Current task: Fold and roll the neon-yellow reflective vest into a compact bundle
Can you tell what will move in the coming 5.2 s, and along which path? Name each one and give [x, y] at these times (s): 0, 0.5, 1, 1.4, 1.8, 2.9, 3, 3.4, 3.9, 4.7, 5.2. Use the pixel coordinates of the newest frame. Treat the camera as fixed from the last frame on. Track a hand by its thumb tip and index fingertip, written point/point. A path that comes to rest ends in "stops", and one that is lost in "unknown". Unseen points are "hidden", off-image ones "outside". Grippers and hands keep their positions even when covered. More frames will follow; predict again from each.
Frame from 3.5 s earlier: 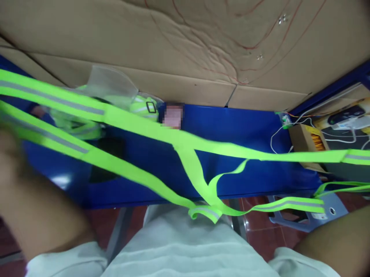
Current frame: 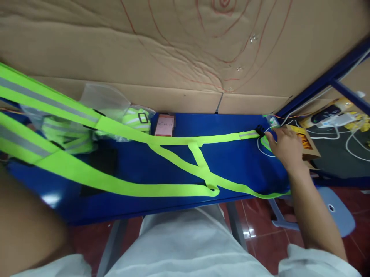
neon-yellow reflective strap vest: [194, 150] [197, 159] [204, 178] [199, 182] [192, 193] [190, 176] [192, 177] [187, 177] stops

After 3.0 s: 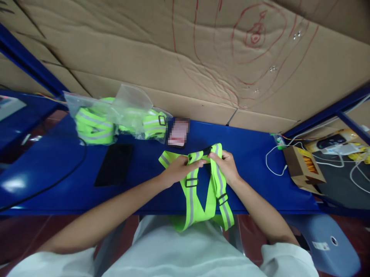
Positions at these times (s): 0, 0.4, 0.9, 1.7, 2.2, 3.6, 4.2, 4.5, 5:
neon-yellow reflective strap vest: [202, 182] [198, 182] [197, 182] [195, 181] [197, 183] [199, 181] [201, 179] [201, 179] [199, 175]
left hand: [205, 162]/[205, 162] [205, 168]/[204, 165] [208, 188]/[211, 181] [205, 174]/[206, 167] [207, 182]/[209, 177] unknown
right hand: [208, 154]/[209, 157] [201, 166]/[202, 152] [210, 152]/[205, 161] [207, 166]/[206, 147] [205, 164]/[207, 165] [200, 172]/[199, 155] [211, 159]/[212, 168] [208, 158]/[205, 153] [197, 182]/[198, 155]

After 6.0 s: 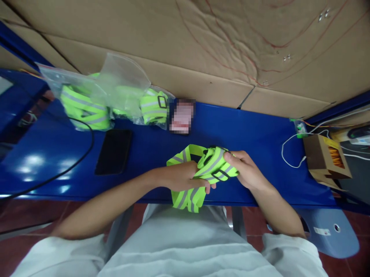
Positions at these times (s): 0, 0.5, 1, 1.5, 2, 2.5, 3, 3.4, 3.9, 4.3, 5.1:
neon-yellow reflective strap vest: [209, 169] [204, 167] [210, 169] [212, 172] [205, 171] [209, 171] [209, 167] [216, 165] [213, 163] stops
left hand: [213, 184]/[210, 193] [214, 177]/[213, 188] [216, 195]/[215, 190] [219, 194]/[222, 193] [215, 182]/[220, 183] [216, 183]/[217, 179] [222, 178]/[224, 165] [209, 155]/[210, 143] [212, 158]/[203, 163] [211, 153]/[207, 156] [222, 178]/[222, 182]
right hand: [222, 153]/[214, 164] [215, 171]/[209, 147] [210, 173]/[210, 149] [220, 145]/[214, 152] [211, 160]/[206, 148] [205, 168]/[206, 144] [206, 160]/[210, 139] [219, 152]/[226, 132] [212, 154]/[219, 134] [215, 152]/[220, 135] [209, 155]/[212, 143]

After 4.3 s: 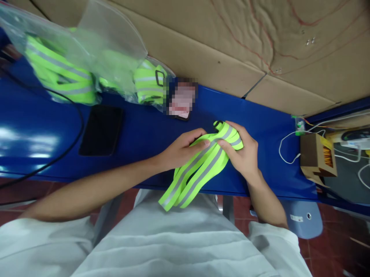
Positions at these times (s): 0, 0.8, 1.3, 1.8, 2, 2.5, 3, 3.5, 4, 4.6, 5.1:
neon-yellow reflective strap vest: [213, 154] [212, 152] [212, 157] [206, 154] [206, 151] [215, 151] [209, 149] [211, 145] [212, 145] [211, 139] [215, 139]
left hand: [213, 142]/[208, 146] [222, 169]/[221, 173] [216, 173]/[213, 185] [216, 171]/[213, 183] [218, 171]/[217, 177] [214, 178]/[217, 182] [208, 174]/[212, 174] [213, 160]/[210, 165] [217, 165]/[217, 147] [218, 163]/[215, 134] [218, 169]/[208, 120]
right hand: [217, 142]/[225, 124] [211, 144]/[215, 132] [222, 132]/[209, 146] [204, 165]/[202, 137] [203, 160]/[204, 139] [228, 138]/[209, 145] [219, 132]/[209, 134] [222, 142]/[210, 135] [214, 145]/[213, 135] [216, 152]/[211, 127] [214, 145]/[213, 130]

